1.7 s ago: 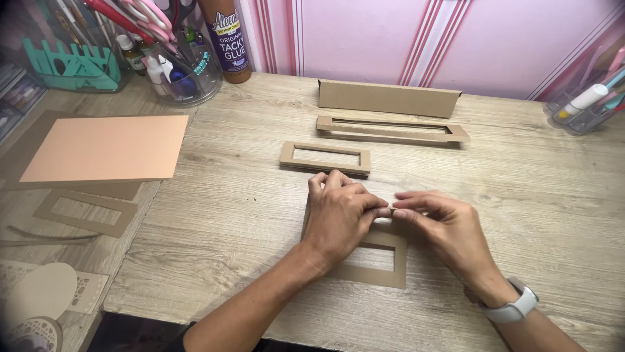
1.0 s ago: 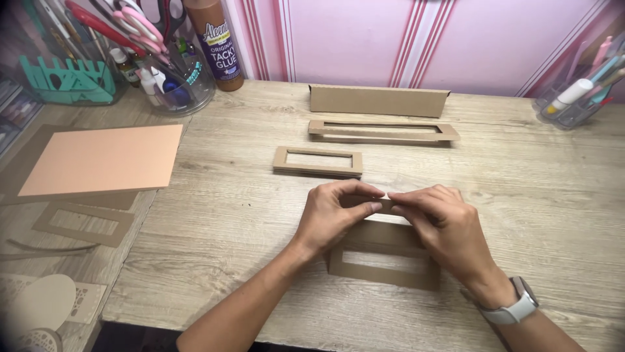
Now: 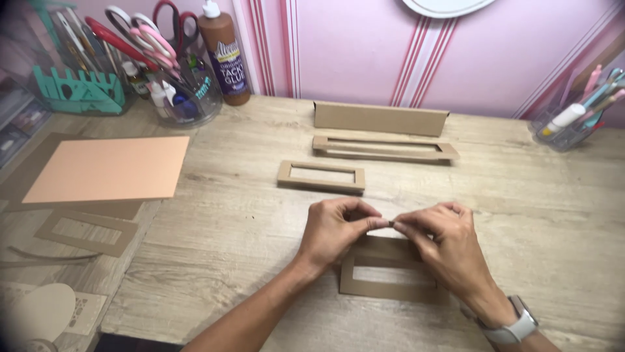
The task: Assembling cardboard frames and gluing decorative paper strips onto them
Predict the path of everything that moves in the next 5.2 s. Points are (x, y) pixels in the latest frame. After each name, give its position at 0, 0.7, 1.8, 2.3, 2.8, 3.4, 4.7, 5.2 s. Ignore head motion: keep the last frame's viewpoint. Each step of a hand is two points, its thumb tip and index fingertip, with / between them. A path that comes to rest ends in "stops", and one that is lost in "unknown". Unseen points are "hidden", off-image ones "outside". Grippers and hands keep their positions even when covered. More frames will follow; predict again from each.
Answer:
brown cardboard frame with two windows: (391, 254) (398, 260) (408, 256) (388, 234) (369, 244) (367, 246) (359, 251) (361, 253)
left hand: (389, 223)/(381, 217) (386, 225)/(379, 221) (386, 218)/(387, 211) (357, 192)/(356, 182) (383, 219)/(384, 213) (385, 219)/(386, 213) (382, 216)/(385, 215) (377, 219)/(384, 215)
right hand: (397, 229)/(395, 224) (397, 231)/(396, 228) (397, 226)/(394, 218) (419, 218)/(424, 195) (399, 227)/(398, 199) (394, 230)/(395, 206) (396, 228)/(398, 203) (391, 225)/(392, 210)

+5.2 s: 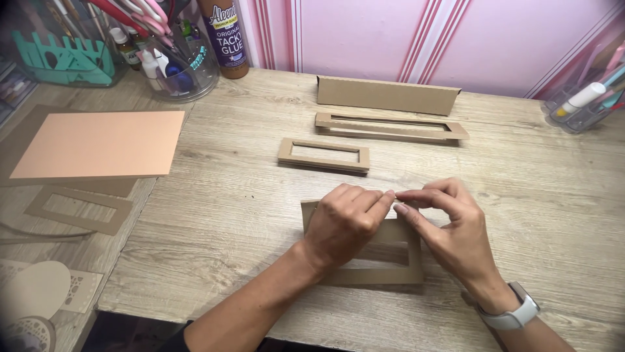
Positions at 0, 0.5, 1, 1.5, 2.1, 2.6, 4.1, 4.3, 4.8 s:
brown cardboard frame with two windows: (365, 236) (375, 229) (385, 231) (396, 230) (393, 231) (384, 236) (375, 177) (392, 166) (391, 171)
left hand: (382, 201)/(390, 197) (379, 198)/(383, 194) (378, 201)/(387, 193) (383, 209)/(383, 182) (366, 201)/(369, 203) (375, 205)/(376, 202) (372, 198)/(375, 196) (389, 206)/(383, 201) (400, 206)/(406, 197)
right hand: (398, 207)/(399, 191) (400, 207)/(398, 192) (401, 208)/(402, 192) (413, 198)/(410, 192) (408, 203)/(406, 196) (395, 214)/(394, 198) (387, 271)/(384, 185) (408, 208)/(406, 198) (417, 203)/(417, 194)

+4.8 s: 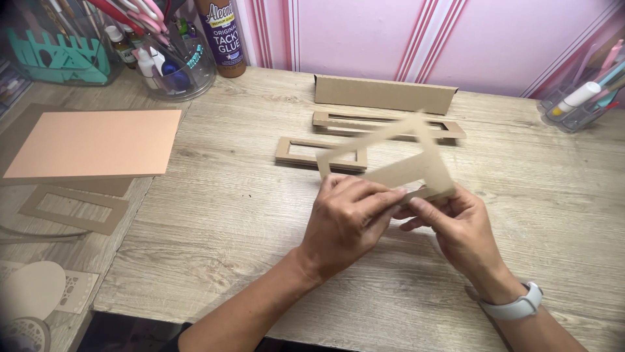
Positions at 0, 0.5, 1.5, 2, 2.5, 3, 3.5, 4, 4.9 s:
brown cardboard frame with two windows: (389, 170) (379, 173) (396, 166) (393, 172) (420, 164) (416, 168) (395, 170) (383, 169) (378, 160)
left hand: (398, 206)/(404, 197) (397, 210)/(402, 202) (391, 212)/(391, 188) (386, 214)/(388, 198) (389, 203)/(382, 199) (387, 209)/(375, 204) (385, 214)/(386, 202) (363, 190)/(362, 196) (397, 207)/(394, 196)
right hand: (415, 202)/(414, 194) (404, 209)/(404, 200) (406, 208)/(408, 197) (392, 213)/(397, 203) (418, 203)/(422, 196) (412, 204)/(418, 200) (420, 194)/(424, 193) (428, 192)/(422, 191) (408, 208)/(411, 200)

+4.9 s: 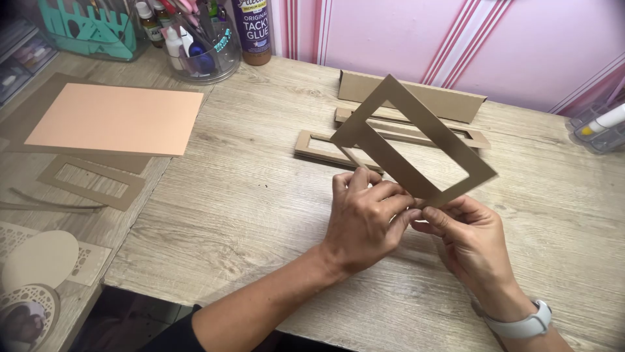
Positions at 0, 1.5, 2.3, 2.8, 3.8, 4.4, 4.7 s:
brown cardboard frame with two windows: (402, 161) (392, 164) (396, 158) (395, 161) (429, 176) (444, 178) (442, 175)
left hand: (419, 211)/(417, 200) (411, 205)/(409, 202) (412, 205)/(408, 203) (412, 205)/(408, 205) (383, 179)/(395, 161) (394, 200)/(404, 194) (394, 187)/(392, 180)
right hand: (428, 214)/(431, 205) (423, 206)/(430, 195) (423, 206)/(428, 195) (421, 204)/(425, 190) (469, 198)/(471, 187) (484, 191)/(484, 176) (486, 189)/(494, 177)

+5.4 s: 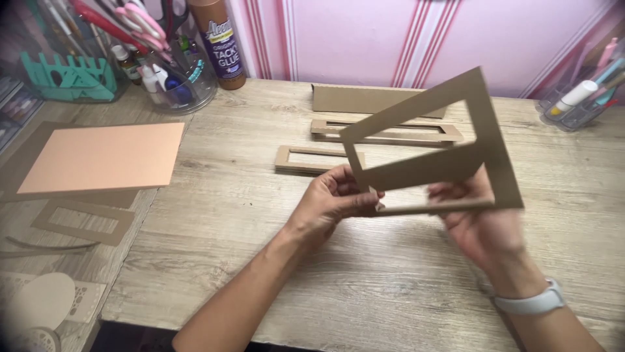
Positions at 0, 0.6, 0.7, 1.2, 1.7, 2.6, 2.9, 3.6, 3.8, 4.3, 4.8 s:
brown cardboard frame with two windows: (428, 163) (443, 192) (445, 199) (448, 210) (435, 198) (425, 166) (423, 167) (398, 186) (386, 197) (378, 191) (375, 189)
left hand: (375, 202)/(371, 179) (390, 211)/(380, 204) (390, 212)/(381, 205) (395, 219)/(382, 209) (386, 204)/(368, 187) (394, 228)/(388, 195) (393, 224)/(388, 195) (363, 183)/(380, 169) (391, 203)/(392, 190) (389, 196)/(389, 188) (382, 196)/(380, 189)
right hand: (464, 162)/(453, 168) (389, 216)/(392, 212) (400, 219)/(402, 222) (396, 219)/(389, 217) (395, 219)/(385, 205) (420, 193)/(424, 172) (423, 197)/(427, 177) (429, 192)/(437, 169) (414, 197)/(417, 176) (391, 209)/(395, 183) (384, 214)/(391, 183)

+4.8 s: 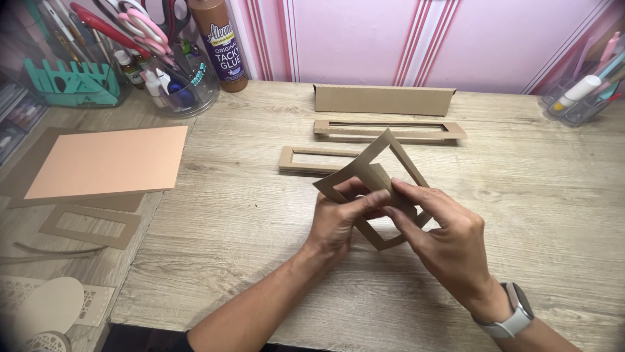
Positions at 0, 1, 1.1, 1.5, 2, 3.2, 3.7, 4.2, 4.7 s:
brown cardboard frame with two windows: (379, 189) (368, 190) (366, 188) (366, 176) (373, 187) (384, 194) (377, 193) (394, 188) (396, 190)
left hand: (386, 195)/(384, 188) (367, 176)/(343, 168) (362, 173)/(340, 165) (390, 190)/(361, 164) (353, 162)/(337, 142) (396, 195)/(399, 188) (392, 192)/(391, 193) (374, 186)/(379, 185) (383, 188)/(379, 186)
right hand: (388, 213)/(395, 182) (389, 213)/(400, 198) (388, 220)/(398, 200) (390, 211)/(397, 208) (402, 218)/(406, 210) (407, 199)/(413, 176) (397, 205)/(414, 213) (411, 196)/(419, 188) (409, 203)/(413, 190)

